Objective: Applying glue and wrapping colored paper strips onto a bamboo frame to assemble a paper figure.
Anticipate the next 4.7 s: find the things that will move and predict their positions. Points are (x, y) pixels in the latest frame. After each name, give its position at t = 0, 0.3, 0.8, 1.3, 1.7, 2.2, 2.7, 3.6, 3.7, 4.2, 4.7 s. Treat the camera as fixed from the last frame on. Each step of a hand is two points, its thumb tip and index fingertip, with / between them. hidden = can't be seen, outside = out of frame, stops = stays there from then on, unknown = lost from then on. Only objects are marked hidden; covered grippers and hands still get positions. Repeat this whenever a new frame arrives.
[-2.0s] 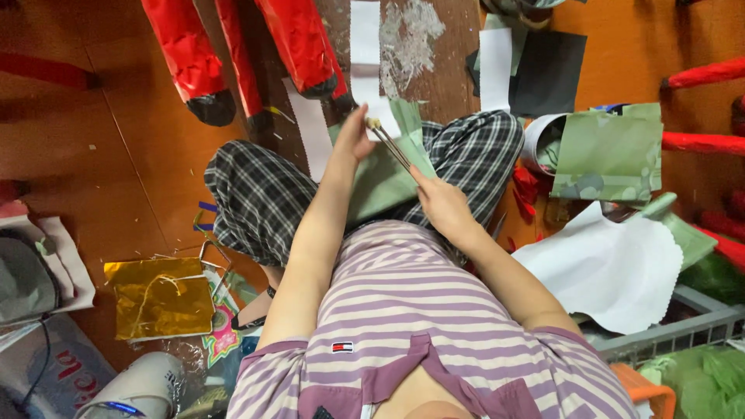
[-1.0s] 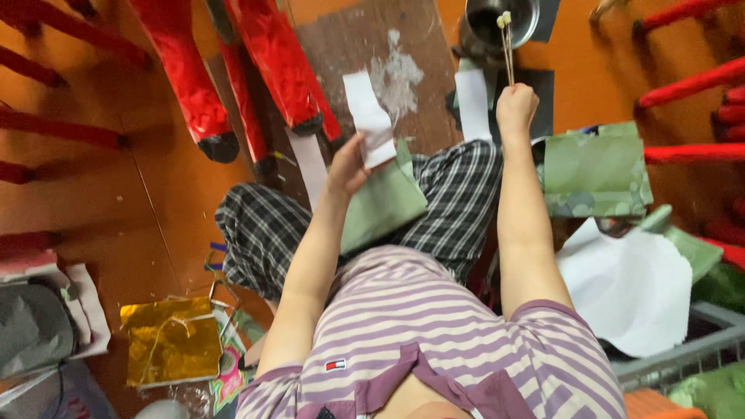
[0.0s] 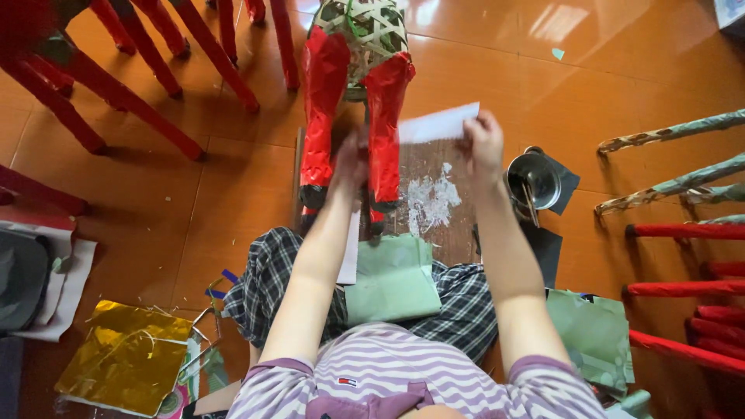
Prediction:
bamboo horse frame with red legs: (356, 76) (356, 76) (356, 76) (370, 49) (394, 92) (405, 101) (407, 95) (404, 98) (402, 97) (399, 101) (412, 105)
red and white paper strip: (431, 126) (419, 78) (350, 60) (362, 52) (367, 95) (384, 103) (386, 88) (417, 94) (418, 94) (436, 94) (434, 103)
left hand: (355, 130)/(365, 130) (347, 87)/(362, 95) (363, 69)/(362, 77) (397, 67)/(372, 64) (402, 120)/(373, 112) (419, 129)/(396, 111) (397, 108)/(399, 106) (439, 123)/(411, 86) (429, 126)/(414, 86) (420, 121)/(425, 83) (427, 163)/(383, 129)
right hand: (465, 122)/(468, 116) (447, 58)/(445, 57) (411, 47)/(414, 50) (417, 50)/(411, 48) (454, 108)/(454, 109) (433, 105)/(432, 109) (419, 103)/(412, 102) (448, 72)/(463, 46) (457, 80)/(464, 62) (433, 107)/(441, 108) (456, 103)/(446, 108)

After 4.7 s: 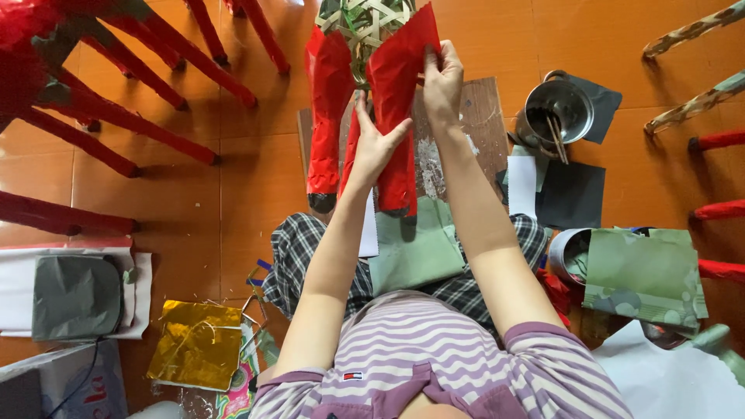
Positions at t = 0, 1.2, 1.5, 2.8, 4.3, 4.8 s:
red and white paper strip: (404, 52) (396, 68) (398, 68) hidden hidden hidden
red and white paper strip: (369, 230) (369, 230) (369, 230) (369, 230) (369, 230) (413, 155)
chopstick glue applicator: (556, 139) (556, 139) (556, 139) (556, 139) (556, 139) (580, 118)
left hand: (409, 122)/(357, 93) (414, 130)/(380, 97) (416, 132)/(380, 98) (353, 174)/(333, 126) (351, 202)/(341, 193) (371, 227)/(356, 210)
right hand: (428, 47)/(418, 55) (408, 41)/(415, 31) (423, 26)/(422, 50) (406, 191)/(423, 137) (414, 191)/(415, 182) (538, 143)/(542, 134)

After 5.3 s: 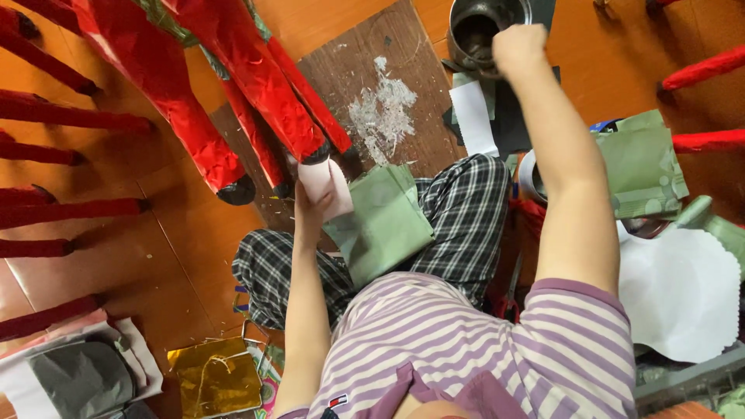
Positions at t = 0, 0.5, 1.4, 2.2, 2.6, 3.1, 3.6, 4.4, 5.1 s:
red and white paper strip: (317, 184) (301, 199) (256, 224) (255, 203) (260, 208) (268, 198) (322, 203) (359, 181) (312, 327)
chopstick glue applicator: (501, 26) (477, 91) (301, 207) (350, 215) (285, 179) (388, 116) (488, 55) (477, 79) (452, 87)
metal glue pot: (487, 29) (487, 29) (487, 29) (487, 29) (487, 29) (487, 29) (487, 29) (453, 33) (362, 118)
left hand: (332, 197)/(307, 172) (345, 213)/(320, 209) (336, 212)/(329, 212) (315, 199)/(326, 198) (322, 202)/(330, 201) (329, 198)/(319, 203) (336, 233)/(326, 215) (343, 235)/(343, 220) (324, 212)/(322, 206)
right hand: (500, 58)/(510, 52) (493, 109)/(482, 112) (362, 218)/(337, 202) (393, 231)/(389, 223) (329, 185)/(322, 177) (400, 155)/(394, 142) (516, 55)/(504, 58) (479, 68)/(475, 56) (437, 147)/(431, 140)

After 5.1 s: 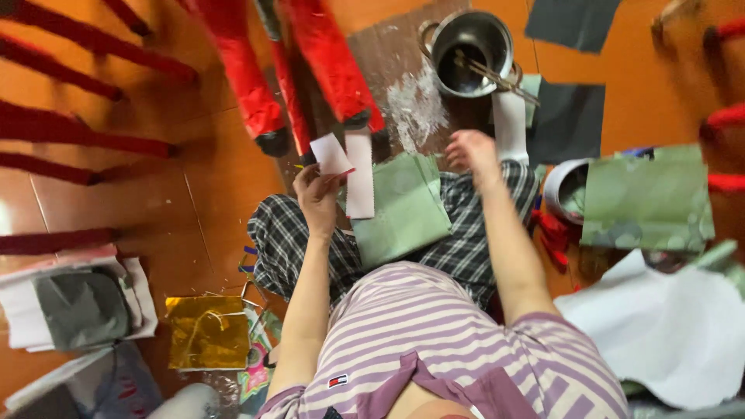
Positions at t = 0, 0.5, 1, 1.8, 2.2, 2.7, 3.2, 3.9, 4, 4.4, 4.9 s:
bamboo horse frame with red legs: (274, 41) (274, 41) (274, 41) (274, 41) (274, 41) outside outside outside (261, 38) (297, 74) (297, 74)
red and white paper strip: (332, 156) (322, 165) outside outside outside outside outside outside hidden hidden hidden
red and white paper strip: (360, 175) (360, 175) (360, 175) (360, 175) (360, 175) (360, 175) (360, 175) (360, 175) (360, 175) (360, 175) (350, 155)
chopstick glue applicator: (495, 78) (495, 78) (495, 78) (495, 78) (495, 78) (495, 78) (495, 78) (495, 78) (495, 78) (495, 78) (467, 19)
left hand: (338, 183)/(337, 175) (270, 169)/(264, 163) outside outside outside outside outside (145, 29)/(177, 26) (160, 65)/(193, 60) (341, 172)/(329, 170) (353, 174)/(334, 177)
right hand: (460, 140)/(455, 133) (380, 164)/(370, 151) outside outside outside outside outside outside (337, 30)/(321, 1) (400, 90)/(397, 77) (487, 31)/(492, 30)

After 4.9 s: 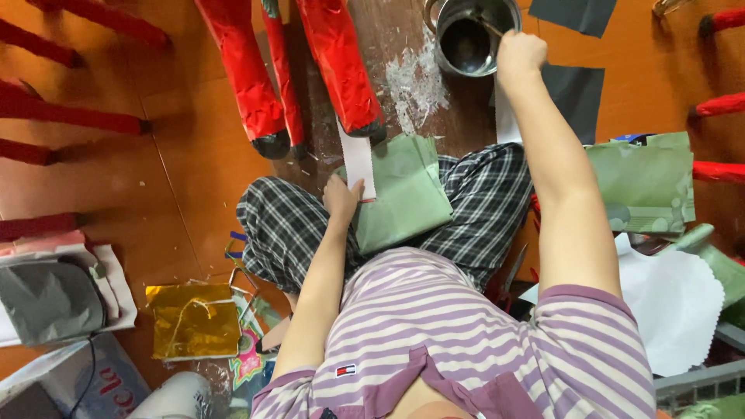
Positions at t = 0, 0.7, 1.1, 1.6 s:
chopstick glue applicator: (492, 28) (462, 90) (443, 129) (332, 152)
right hand: (511, 42)/(515, 41) (510, 79)/(513, 77) (465, 158)/(461, 148) (379, 164)/(357, 148)

